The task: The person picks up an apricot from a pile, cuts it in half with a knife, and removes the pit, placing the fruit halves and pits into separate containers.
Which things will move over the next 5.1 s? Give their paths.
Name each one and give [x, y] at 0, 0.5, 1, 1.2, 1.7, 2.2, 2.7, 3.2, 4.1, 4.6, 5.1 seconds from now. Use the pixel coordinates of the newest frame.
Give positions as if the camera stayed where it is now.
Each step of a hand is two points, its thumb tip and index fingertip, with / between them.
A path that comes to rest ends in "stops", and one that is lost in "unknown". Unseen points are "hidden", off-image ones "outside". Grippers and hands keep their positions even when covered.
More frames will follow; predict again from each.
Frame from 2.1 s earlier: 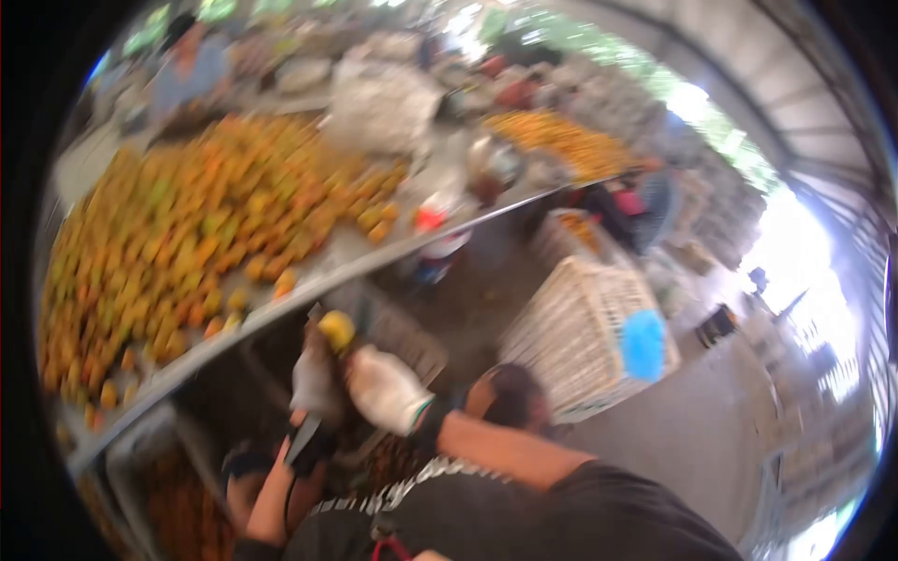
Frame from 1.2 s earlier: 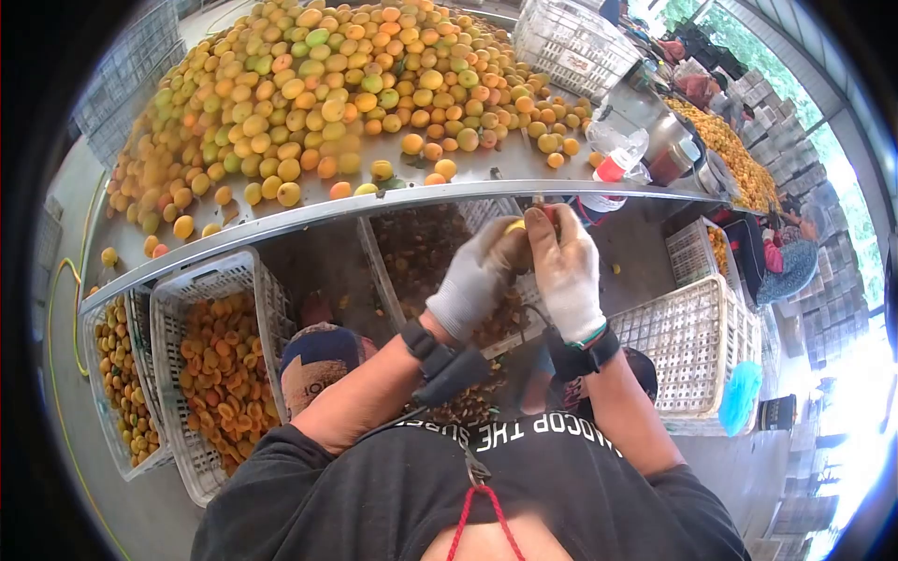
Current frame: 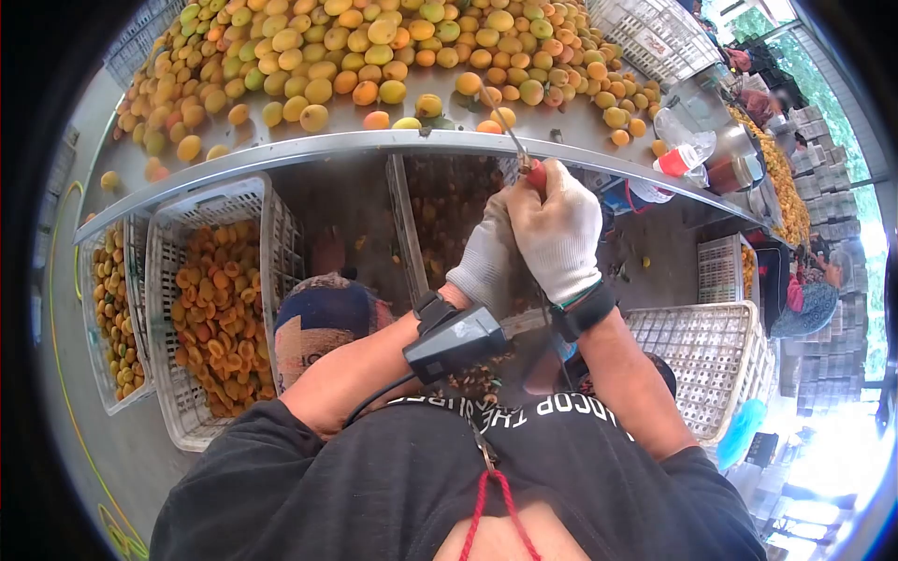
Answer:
red-handled curved knife: [528, 165] [638, 155] [663, 178] [709, 198] [704, 226] [713, 234] [701, 232] [682, 236] [663, 241] [664, 244] [656, 262]
yellow-green apricot: hidden [544, 216] [545, 229] [556, 223] [563, 222] [578, 231] [579, 240] [578, 248] [574, 257] [586, 272] [589, 287]
left hand: [522, 173]/[551, 184] [526, 175]/[561, 207] [538, 188]/[567, 207] [550, 188]/[581, 209] [583, 232]/[584, 220] [596, 245]/[593, 233] [598, 255]/[595, 238] [592, 266]/[592, 253] [593, 276]/[589, 262] [575, 294]/[586, 264] [589, 308]/[601, 277]
right hand: [522, 179]/[535, 183] [605, 175]/[595, 171] [642, 182]/[616, 182] [702, 184]/[671, 171] [677, 184]/[644, 210] [701, 200]/[664, 244] [688, 197]/[662, 245] [667, 205]/[654, 251] [651, 206]/[647, 250] [642, 215]/[649, 254] [639, 234]/[646, 269]

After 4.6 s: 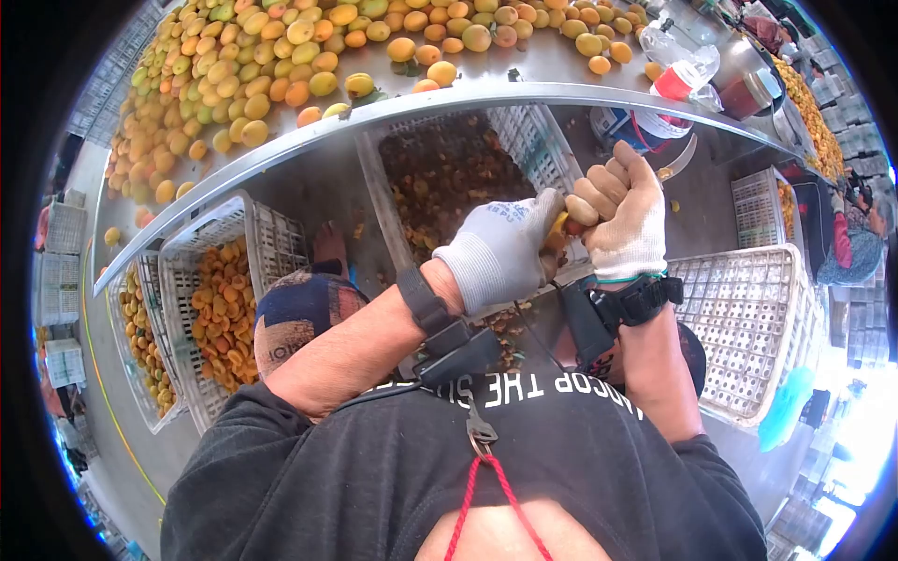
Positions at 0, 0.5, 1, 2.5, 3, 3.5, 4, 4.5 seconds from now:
red-handled curved knife: [657, 177] [655, 203] [575, 246] [584, 194] [522, 104] [440, 49] [431, 43] [373, 44]
yellow-green apricot: [558, 227] [558, 245] [523, 256] [262, 244] hidden hidden hidden hidden
left hand: [548, 256]/[556, 217] [562, 273]/[574, 231] [544, 220]/[560, 235] [234, 219]/[239, 203] [228, 150]/[221, 144] [310, 151]/[311, 152] [302, 159]/[306, 159] [316, 169]/[318, 167]
right hand: [620, 143]/[636, 192] [626, 169]/[642, 213] [540, 275]/[541, 206] [566, 203]/[583, 205] [522, 131]/[519, 110] [447, 54]/[422, 29] [428, 45]/[420, 33] [376, 49]/[382, 48]

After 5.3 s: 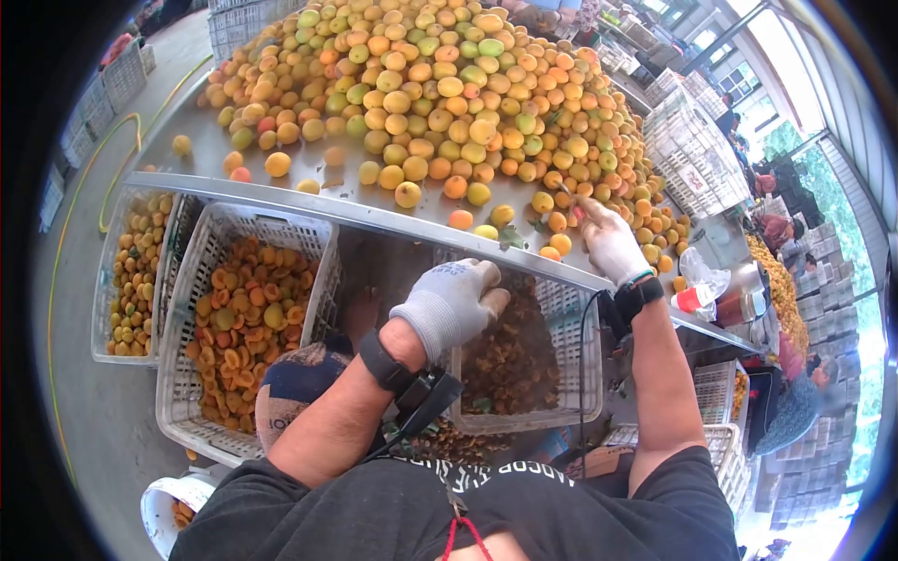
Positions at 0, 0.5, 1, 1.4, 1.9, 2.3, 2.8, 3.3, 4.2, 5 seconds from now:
red-handled curved knife: [577, 208] [527, 196] [585, 191] [606, 253] [617, 314] [618, 335] [611, 343] [600, 343] [585, 338] [598, 343]
orange-yellow apricot: [557, 222] [544, 219] [573, 221] [577, 279] [581, 291] [591, 293] [596, 300] [593, 301] [585, 302] [596, 315]
left hand: [501, 296]/[489, 288] [497, 299]/[486, 285] [533, 289]/[528, 259] [582, 297]/[591, 285] [589, 316]/[597, 270] [602, 311]/[607, 271] [618, 311]/[613, 280] [611, 311]/[611, 285] [588, 289]/[594, 290] [607, 309]/[609, 316]
right hand: [580, 222]/[575, 201] [544, 217]/[530, 193] [582, 228]/[574, 216] [598, 284]/[580, 277] [615, 332]/[603, 324] [615, 343]/[609, 342] [607, 356]/[606, 348] [596, 353]/[592, 356] [578, 351]/[581, 348] [593, 353]/[589, 350]

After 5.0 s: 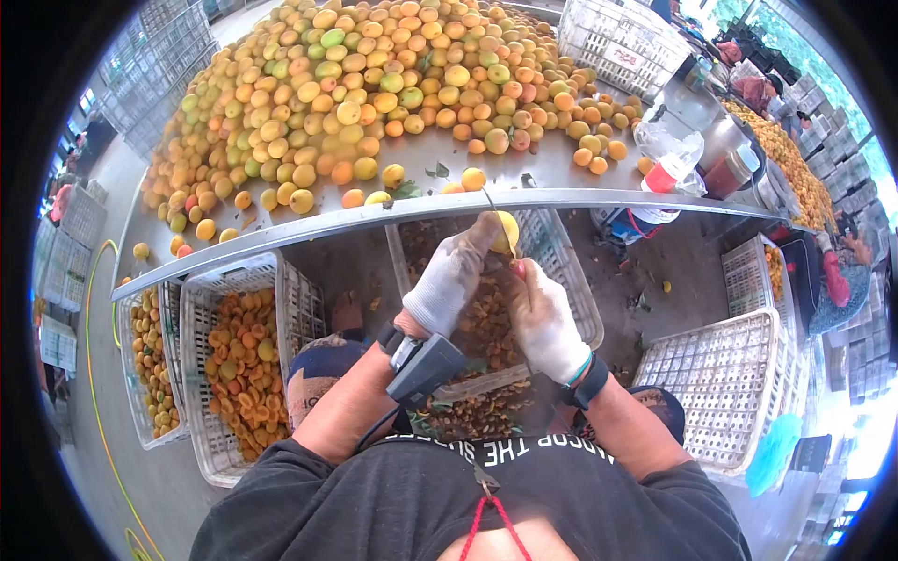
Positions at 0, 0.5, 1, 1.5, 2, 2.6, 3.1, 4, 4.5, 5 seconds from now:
red-handled curved knife: [516, 262] [512, 260] [515, 270] [559, 229] [529, 241] [557, 234] [554, 235] [509, 262] [500, 278] [496, 273]
orange-yellow apricot: [502, 231] [488, 222] [497, 236] [532, 253] [531, 256] [530, 260] [514, 270] [477, 320] [480, 331] [441, 344]
left hand: [491, 220]/[514, 227] [486, 216]/[497, 200] [477, 212]/[507, 225] [539, 263]/[544, 240] [502, 242]/[526, 244] [525, 250]/[534, 229] [511, 247]/[533, 238] [514, 279]/[526, 273] [504, 308]/[511, 294] [462, 332]/[473, 325]
right hand: [513, 276]/[511, 274] [509, 274]/[509, 275] [513, 281]/[512, 275] [544, 234]/[534, 244] [513, 246]/[526, 254] [541, 248]/[535, 246] [536, 255]/[529, 249] [520, 298]/[523, 274] [513, 318]/[513, 299] [497, 318]/[484, 299]

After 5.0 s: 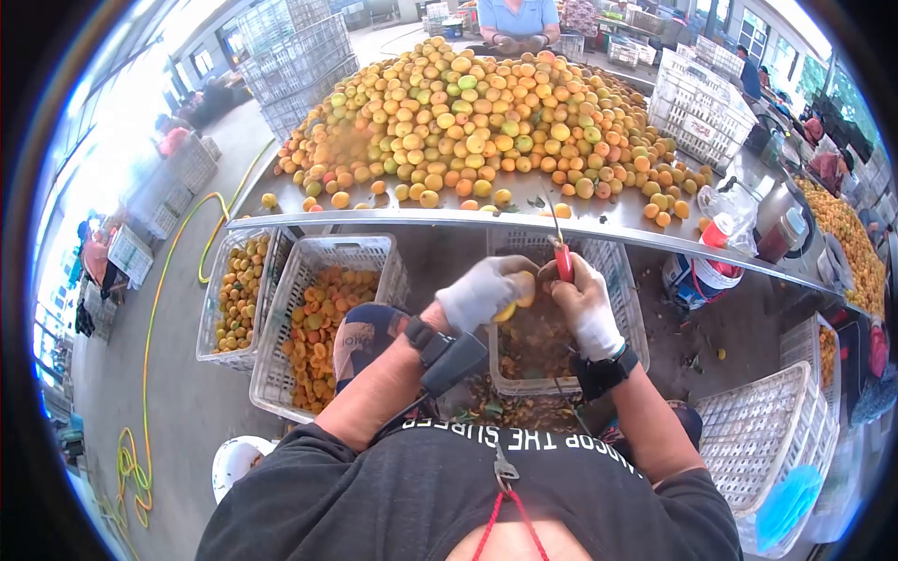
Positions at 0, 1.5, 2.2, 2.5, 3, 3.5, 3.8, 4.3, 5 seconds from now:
red-handled curved knife: [561, 254] [594, 242] [610, 249] [607, 260] [614, 260] [614, 260] [616, 259] [614, 263] [607, 264]
yellow apricot: hidden [492, 177] [584, 230] [584, 226] [589, 221] [592, 219] [592, 219] [589, 218] [595, 223]
left hand: [531, 286]/[539, 290] [493, 175]/[496, 160] [583, 238]/[595, 215] [586, 234]/[596, 212] [586, 233]/[598, 208] [590, 232]/[598, 207] [593, 231]/[600, 207] [591, 230]/[599, 207] [588, 218]/[602, 213]
right hand: [557, 285]/[551, 271] [592, 259]/[581, 257] [602, 259]/[608, 259] [604, 270]/[608, 269] [609, 271]/[614, 268] [607, 267]/[610, 272] [612, 265]/[609, 268] [608, 270]/[608, 275] [598, 272]/[603, 276]

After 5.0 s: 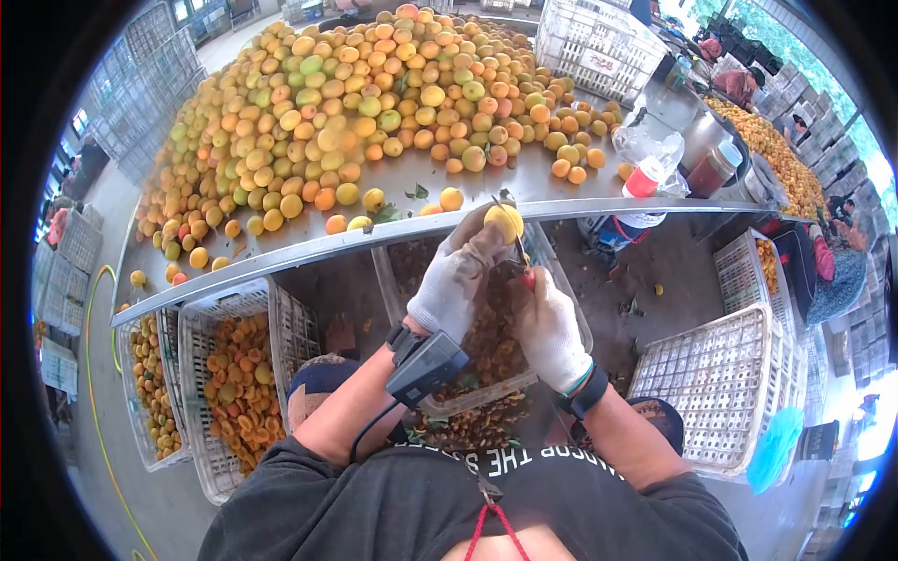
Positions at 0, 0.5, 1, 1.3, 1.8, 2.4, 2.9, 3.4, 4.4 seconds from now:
red-handled curved knife: [528, 271] [527, 273] [522, 272] [523, 274] [566, 234] [560, 230] [552, 242] [558, 243] [513, 260]
yellow apricot: [502, 224] [507, 235] [508, 240] [517, 243] [539, 259] [523, 268] [510, 275] [531, 273] hidden
left hand: [493, 222]/[509, 205] [504, 229]/[526, 232] [506, 232]/[522, 243] [503, 228]/[528, 248] [548, 275]/[552, 249] [539, 255]/[556, 241] [492, 245]/[520, 257] [542, 281]/[542, 279] [498, 256]/[514, 275]
right hand: [518, 285]/[525, 286] [519, 286]/[525, 284] [522, 291]/[522, 282] [520, 293]/[522, 286] [559, 246]/[561, 254] [542, 237]/[539, 240] [529, 256]/[531, 266] [546, 254]/[543, 258] [506, 288]/[516, 274]

